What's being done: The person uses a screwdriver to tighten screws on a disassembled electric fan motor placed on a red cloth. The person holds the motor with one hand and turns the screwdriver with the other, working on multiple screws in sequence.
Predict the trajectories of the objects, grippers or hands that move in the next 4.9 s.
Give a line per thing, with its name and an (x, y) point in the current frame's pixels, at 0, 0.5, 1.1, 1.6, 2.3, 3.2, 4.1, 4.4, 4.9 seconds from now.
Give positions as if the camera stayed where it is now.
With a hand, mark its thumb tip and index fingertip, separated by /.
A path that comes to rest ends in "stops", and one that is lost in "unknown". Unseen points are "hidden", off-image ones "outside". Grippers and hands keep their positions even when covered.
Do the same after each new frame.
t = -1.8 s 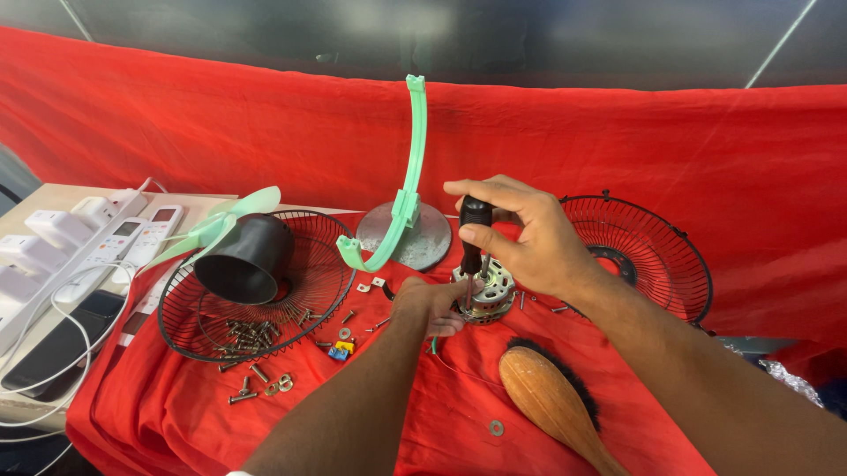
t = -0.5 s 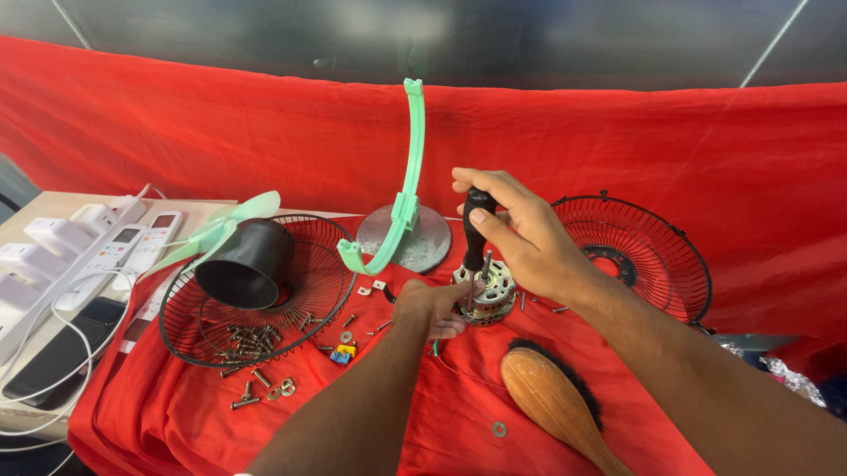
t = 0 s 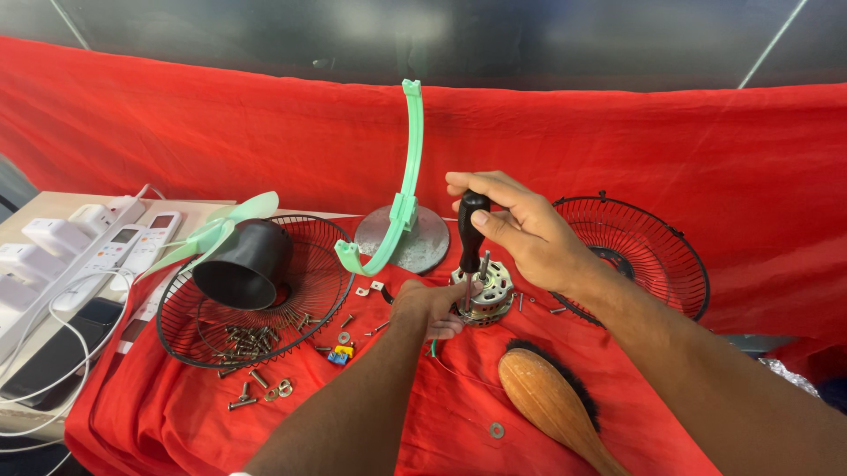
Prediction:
right hand: (471, 217)/(448, 178) (470, 226)/(451, 183) (466, 237)/(442, 189) (470, 234)/(449, 183) (455, 236)/(439, 199) (456, 227)/(437, 185) (472, 219)/(449, 184) (463, 230)/(459, 197) (474, 217)/(462, 190)

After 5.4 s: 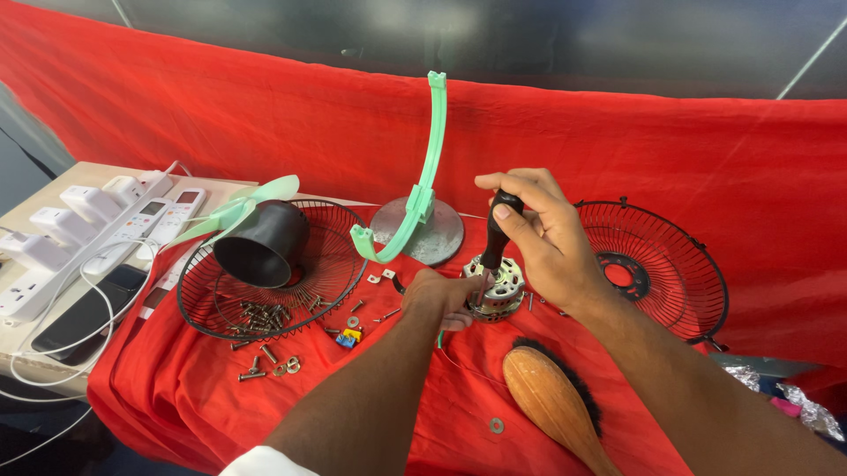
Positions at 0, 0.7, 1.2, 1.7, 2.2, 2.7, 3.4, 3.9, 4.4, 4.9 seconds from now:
black-handled screwdriver: (496, 243) (497, 246) (489, 248) (496, 249) (495, 247) (489, 248) (515, 233) (631, 251) (613, 345) (629, 408)
left hand: (493, 277)/(468, 306) (492, 277)/(472, 302) (492, 273)/(472, 300) (485, 271)/(474, 297) (485, 272)/(476, 297) (492, 277)/(476, 299) (492, 280)/(477, 297) (510, 309)/(454, 267) (499, 320)/(492, 281) (478, 320)/(472, 250)
right hand: (498, 209)/(479, 183) (495, 220)/(482, 179) (490, 228)/(468, 182) (485, 223)/(482, 192) (495, 231)/(484, 195) (476, 227)/(482, 186) (521, 214)/(525, 160) (644, 181)/(644, 159) (552, 296)/(549, 296) (539, 303)/(543, 291)

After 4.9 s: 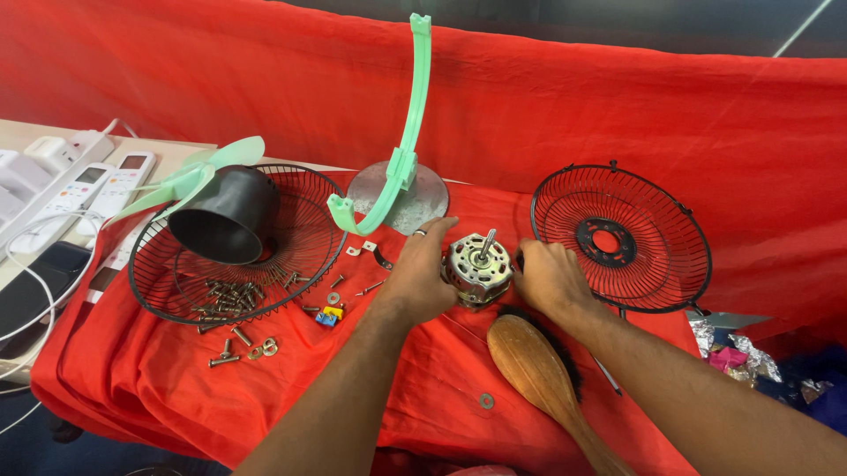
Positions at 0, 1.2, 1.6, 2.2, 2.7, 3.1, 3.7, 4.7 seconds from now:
black-handled screwdriver: (603, 370) (501, 286) (503, 288) (591, 304) (604, 239) (603, 252) (527, 228) (611, 238)
left hand: (459, 291)/(452, 218) (455, 295)/(458, 297) (455, 293)/(457, 298) (469, 300)/(448, 300) (465, 312)/(448, 304) (475, 322)/(468, 317) (476, 324)/(470, 320) (480, 327)/(476, 326)
right hand: (518, 271)/(522, 259) (482, 289)/(479, 278) (480, 294)/(478, 281) (539, 246)/(533, 249) (526, 259)/(526, 256) (519, 260)/(521, 258) (515, 235)/(513, 230) (538, 275)/(539, 272)

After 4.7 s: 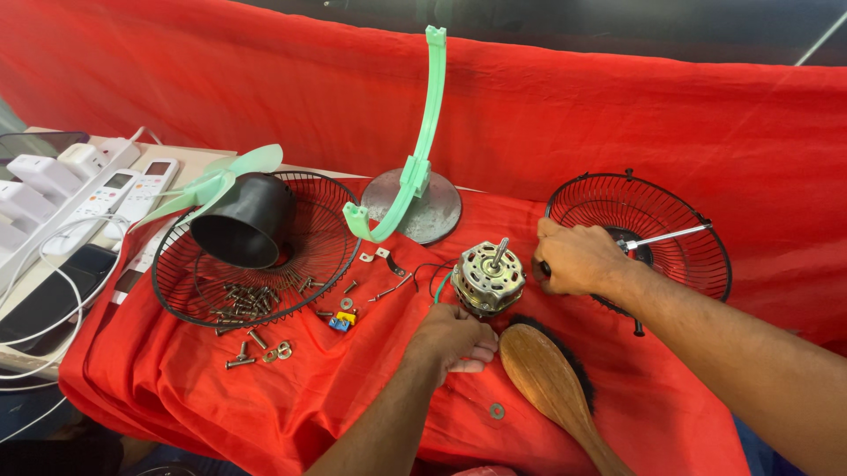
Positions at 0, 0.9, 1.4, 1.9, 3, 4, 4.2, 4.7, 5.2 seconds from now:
black-handled screwdriver: (627, 246) (562, 250) (545, 297) (591, 333) (593, 280) (535, 230) (533, 231) (511, 236) (513, 229)
left hand: (493, 334)/(489, 334) (501, 331)/(492, 330) (498, 316)/(500, 310) (473, 324)/(468, 325) (463, 286)/(462, 304) (485, 274)/(475, 306) stops
right hand: (552, 283)/(554, 280) (547, 273)/(549, 265) (510, 316)/(513, 322) (517, 296)/(518, 299) (556, 245)/(547, 231) (553, 205)/(553, 163) (545, 210)/(542, 159) (525, 215)/(506, 149) (527, 204)/(520, 138)

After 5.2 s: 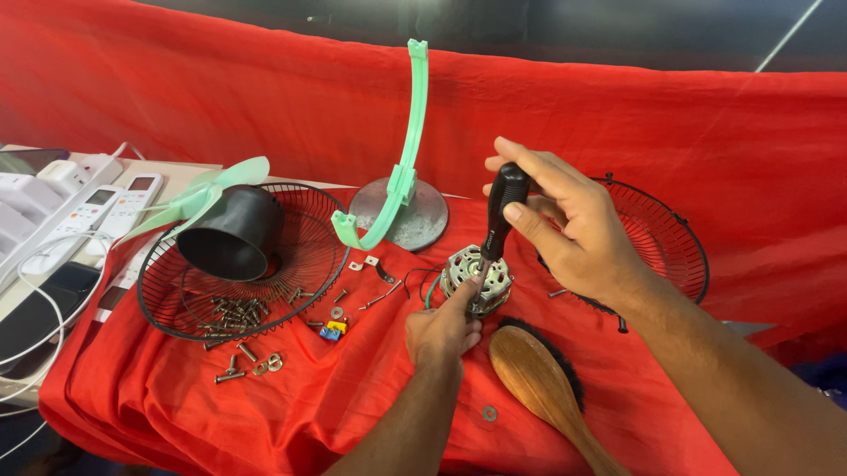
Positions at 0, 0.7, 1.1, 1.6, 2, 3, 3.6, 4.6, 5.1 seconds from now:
right hand: (510, 209)/(501, 146) (492, 216)/(501, 163) (498, 214)/(490, 151) (509, 209)/(500, 149) (491, 215)/(502, 173) (507, 217)/(507, 164) (509, 221)/(504, 171) (506, 226)/(497, 164) (505, 226)/(492, 166)

